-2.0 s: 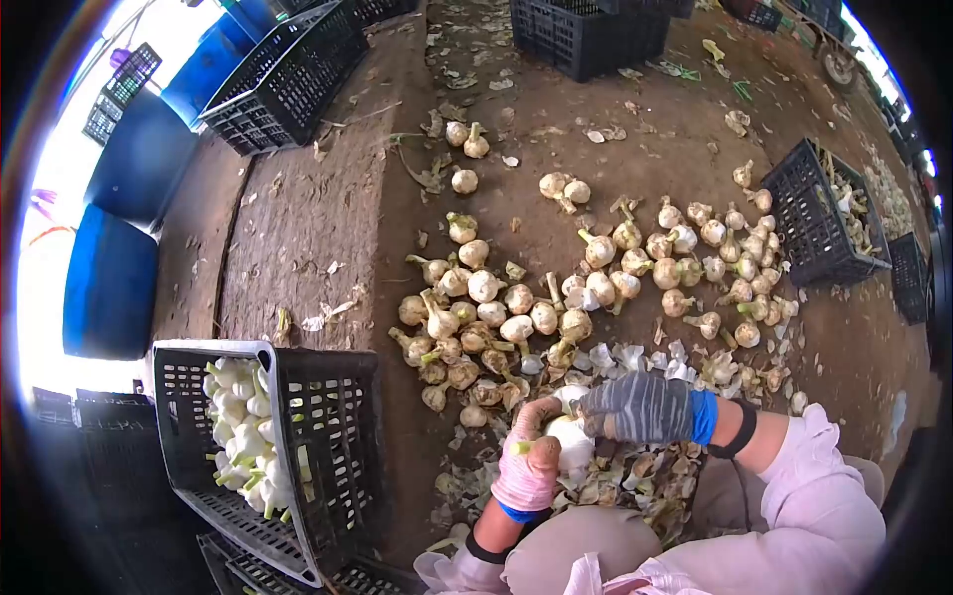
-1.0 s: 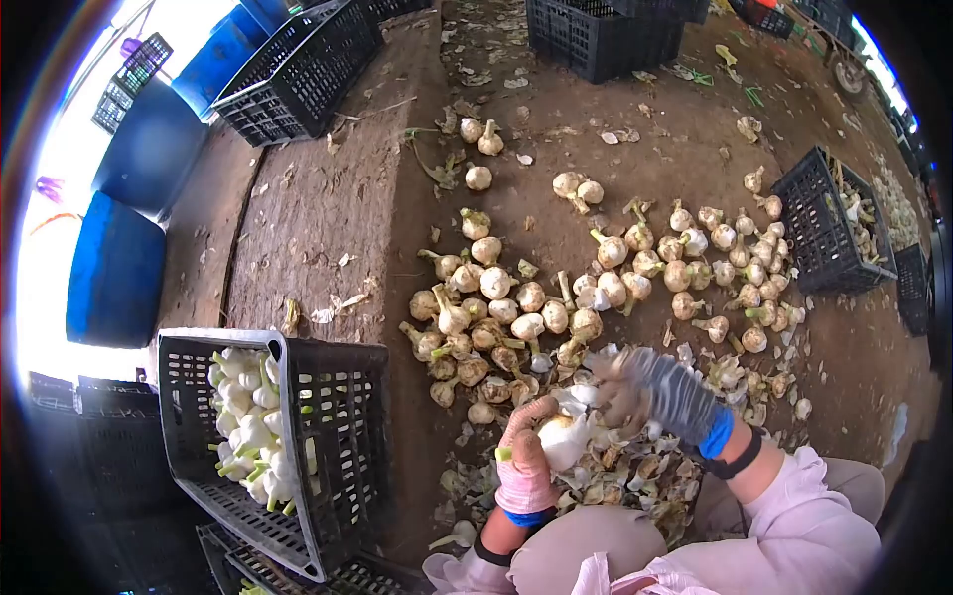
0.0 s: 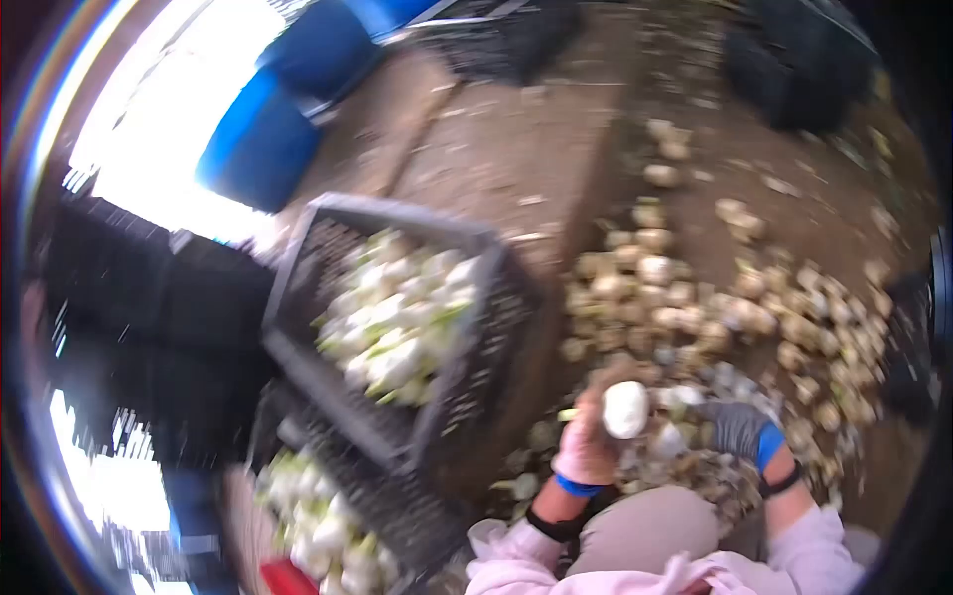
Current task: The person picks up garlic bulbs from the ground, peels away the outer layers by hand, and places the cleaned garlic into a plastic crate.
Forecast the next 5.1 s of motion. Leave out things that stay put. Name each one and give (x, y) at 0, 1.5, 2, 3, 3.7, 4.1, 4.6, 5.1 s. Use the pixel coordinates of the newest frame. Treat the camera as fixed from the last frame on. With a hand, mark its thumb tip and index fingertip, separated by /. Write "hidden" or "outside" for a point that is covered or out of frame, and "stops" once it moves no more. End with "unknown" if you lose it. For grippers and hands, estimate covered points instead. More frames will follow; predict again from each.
garlic bulb: (712, 338) (703, 345) (686, 414) (678, 399) (677, 413) (659, 389) (682, 412) (682, 418)
left hand: (588, 402)/(630, 368) (703, 342)/(702, 307) (720, 432)/(705, 376) (666, 368)/(699, 390) (686, 441)/(688, 383) (633, 359)/(672, 359) (672, 410)/(690, 374) (682, 416)/(689, 388)
right hand: (684, 437)/(681, 415) (717, 363)/(709, 340) (699, 420)/(693, 394) (703, 402)/(707, 376) (719, 412)/(714, 385) (739, 385)/(713, 376) (717, 400)/(703, 400) (719, 397)/(711, 398)

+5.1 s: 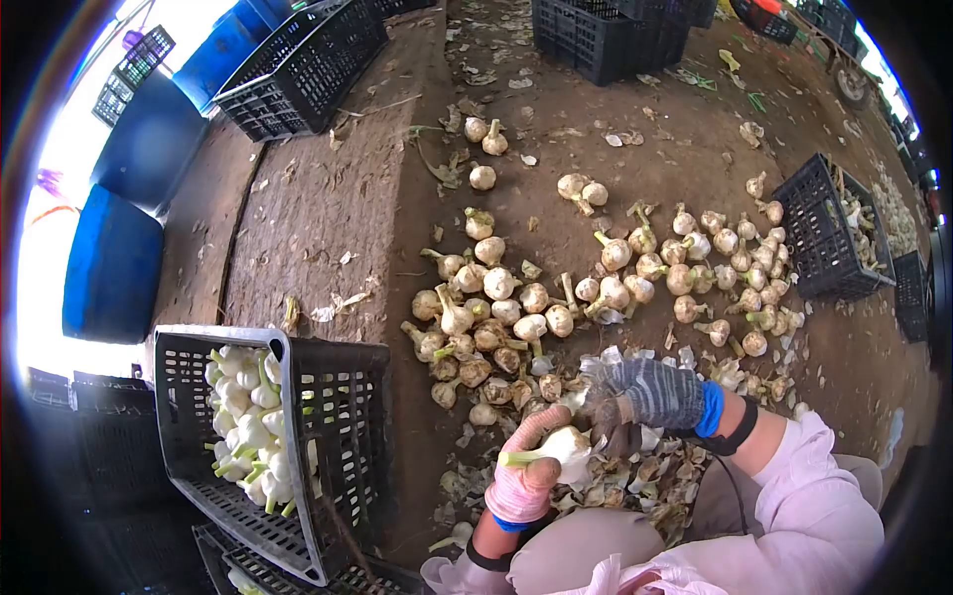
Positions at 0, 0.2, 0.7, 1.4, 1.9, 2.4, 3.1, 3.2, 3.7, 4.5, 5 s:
garlic bulb: (566, 452) (575, 452) (579, 450) (533, 443) (543, 470) (367, 594) hidden hidden hidden hidden hidden
garlic bulb: hidden hidden hidden hidden hidden hidden (494, 335) (499, 356) (564, 426) stops
left hand: (554, 468)/(564, 416) (573, 469)/(566, 415) (577, 471)/(571, 412) (495, 447)/(520, 390) (518, 485)/(511, 398) outside/(320, 532) (503, 396)/(457, 367) (535, 394)/(480, 350) (600, 443)/(552, 397) (586, 443)/(539, 387) (568, 463)/(538, 393)
right hand: (598, 425)/(593, 421) (595, 441)/(588, 431) (608, 423)/(597, 408) (594, 433)/(587, 394) (572, 484)/(563, 457) (584, 438)/(572, 418) (526, 338)/(523, 321) (537, 347)/(532, 340) (572, 409)/(566, 386) (599, 428)/(589, 404) (608, 437)/(589, 402)

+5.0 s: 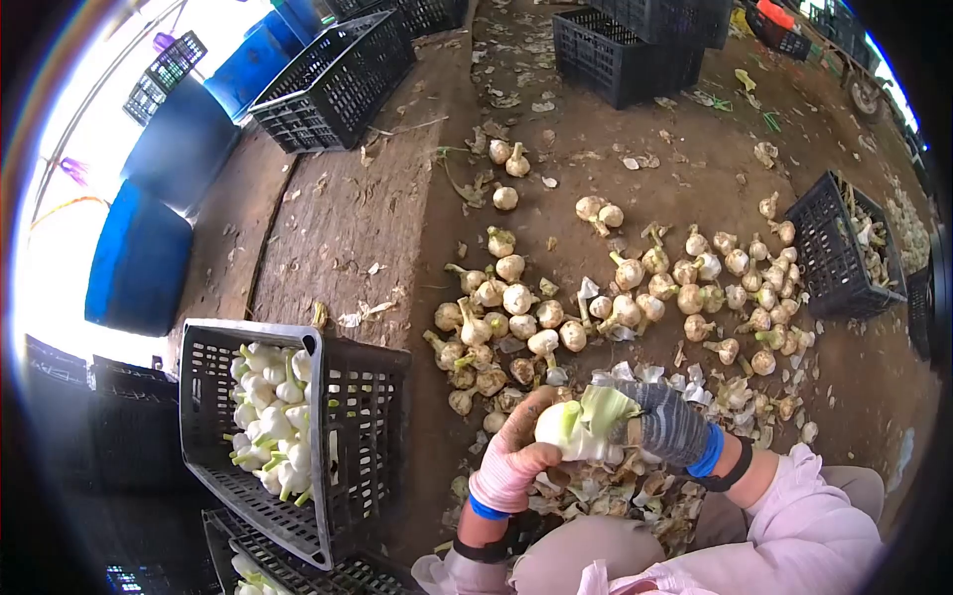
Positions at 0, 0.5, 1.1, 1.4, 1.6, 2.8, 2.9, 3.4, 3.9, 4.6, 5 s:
garlic bulb: (563, 428) (535, 450) (545, 451) (551, 453) (530, 464) (499, 492) (495, 492) (498, 493) outside hidden hidden
garlic bulb: hidden hidden hidden hidden hidden hidden hidden hidden hidden (483, 392) (532, 434)
left hand: (569, 461)/(546, 398) (482, 448)/(541, 412) (516, 451)/(540, 413) (517, 425)/(545, 415) (487, 452)/(518, 412) (461, 470)/(469, 472) (461, 470)/(468, 473) (463, 474)/(470, 478) outside (514, 408)/(465, 372) (506, 426)/(531, 403)
right hand: (606, 436)/(591, 406) (619, 430)/(618, 406) (598, 432)/(581, 411) (593, 443)/(575, 413) (613, 430)/(584, 424) (508, 495)/(512, 475) (514, 491)/(513, 479) (522, 502)/(518, 485) (562, 419)/(560, 394) (491, 406)/(484, 370) (557, 440)/(541, 429)

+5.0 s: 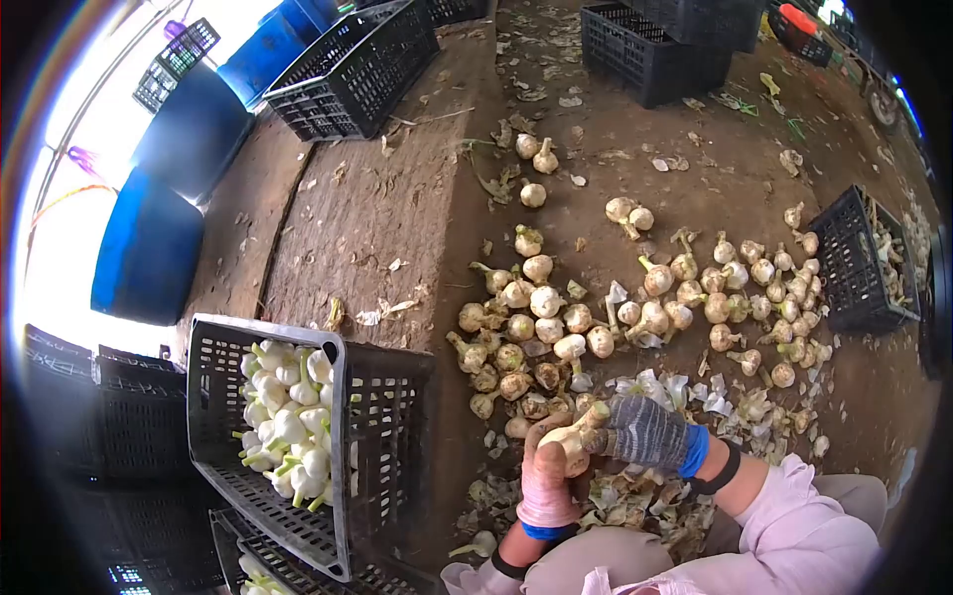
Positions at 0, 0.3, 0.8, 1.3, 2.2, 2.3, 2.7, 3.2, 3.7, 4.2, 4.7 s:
garlic bulb: (566, 449) (571, 438) (578, 459) (553, 458) (576, 486) (573, 483) (574, 488) (561, 477) (568, 469) (578, 464) (578, 483)
left hand: (546, 445)/(565, 417) (587, 443)/(553, 410) (579, 463)/(604, 450) (498, 438)/(555, 419) (552, 489)/(567, 443) (547, 498)/(566, 444) (543, 500)/(580, 453) (529, 470)/(563, 443) (545, 479)/(569, 440) (578, 473)/(566, 436) (539, 468)/(564, 429)
right hand: (590, 455)/(574, 443) (602, 438)/(591, 426) (614, 446)/(600, 425) (618, 465)/(597, 452) (620, 449)/(607, 436) (626, 439)/(614, 424) (623, 431)/(614, 409) (608, 448)/(606, 417) (598, 468)/(585, 452) (606, 473)/(607, 445) (585, 475)/(583, 431)

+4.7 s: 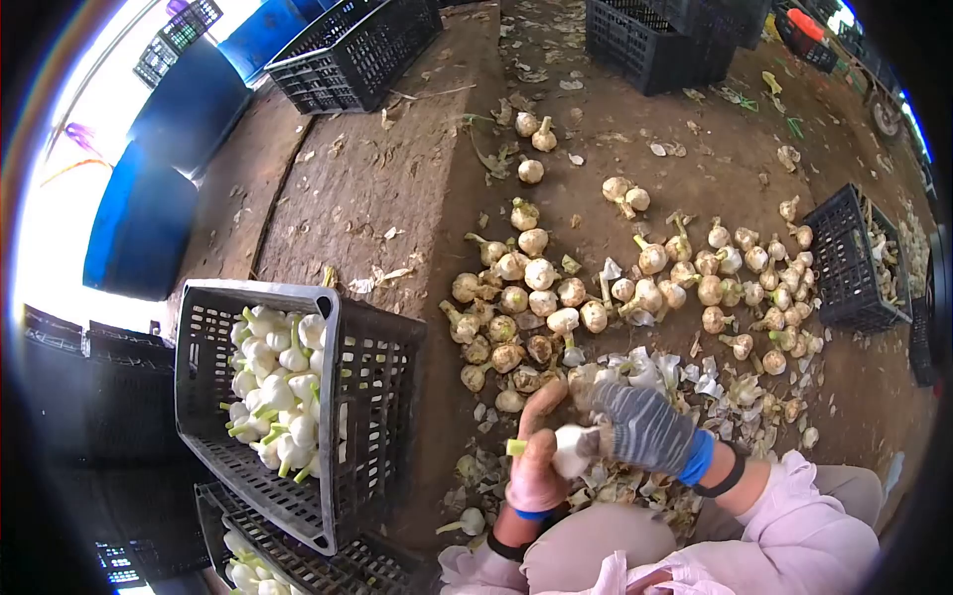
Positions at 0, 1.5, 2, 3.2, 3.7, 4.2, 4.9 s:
garlic bulb: (616, 189) (600, 227) (635, 375) (608, 413) (618, 454) (583, 424) (587, 418)
left hand: (534, 431)/(559, 394) (596, 366)/(556, 330) (653, 417)/(615, 344) (582, 417)/(600, 392) (598, 444)/(618, 412) (572, 409)/(567, 378) (568, 412)/(571, 388)
right hand: (582, 441)/(578, 396) (624, 232)/(618, 230) (646, 371)/(624, 369) (624, 415)/(613, 394) (642, 410)/(629, 389) (614, 460)/(604, 439) (616, 435)/(601, 411)

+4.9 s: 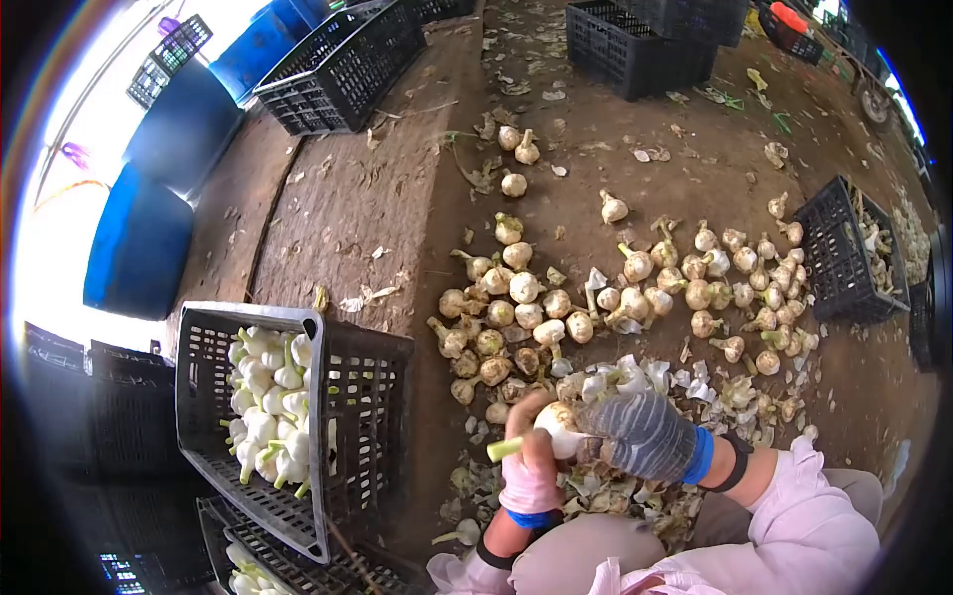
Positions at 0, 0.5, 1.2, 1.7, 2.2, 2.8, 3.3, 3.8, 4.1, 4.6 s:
garlic bulb: (558, 430) (555, 443) (548, 429) (205, 527) hidden hidden hidden hidden hidden hidden
garlic bulb: hidden hidden hidden hidden hidden (716, 270) (753, 329) (752, 348) (758, 333) (750, 349)
left hand: (541, 424)/(550, 400) (510, 438)/(547, 406) (523, 446)/(534, 391) (205, 509)/(183, 519) unknown
right hand: (594, 445)/(579, 422) (617, 402)/(602, 374) (618, 420)/(594, 388) (608, 333)/(616, 323) unknown

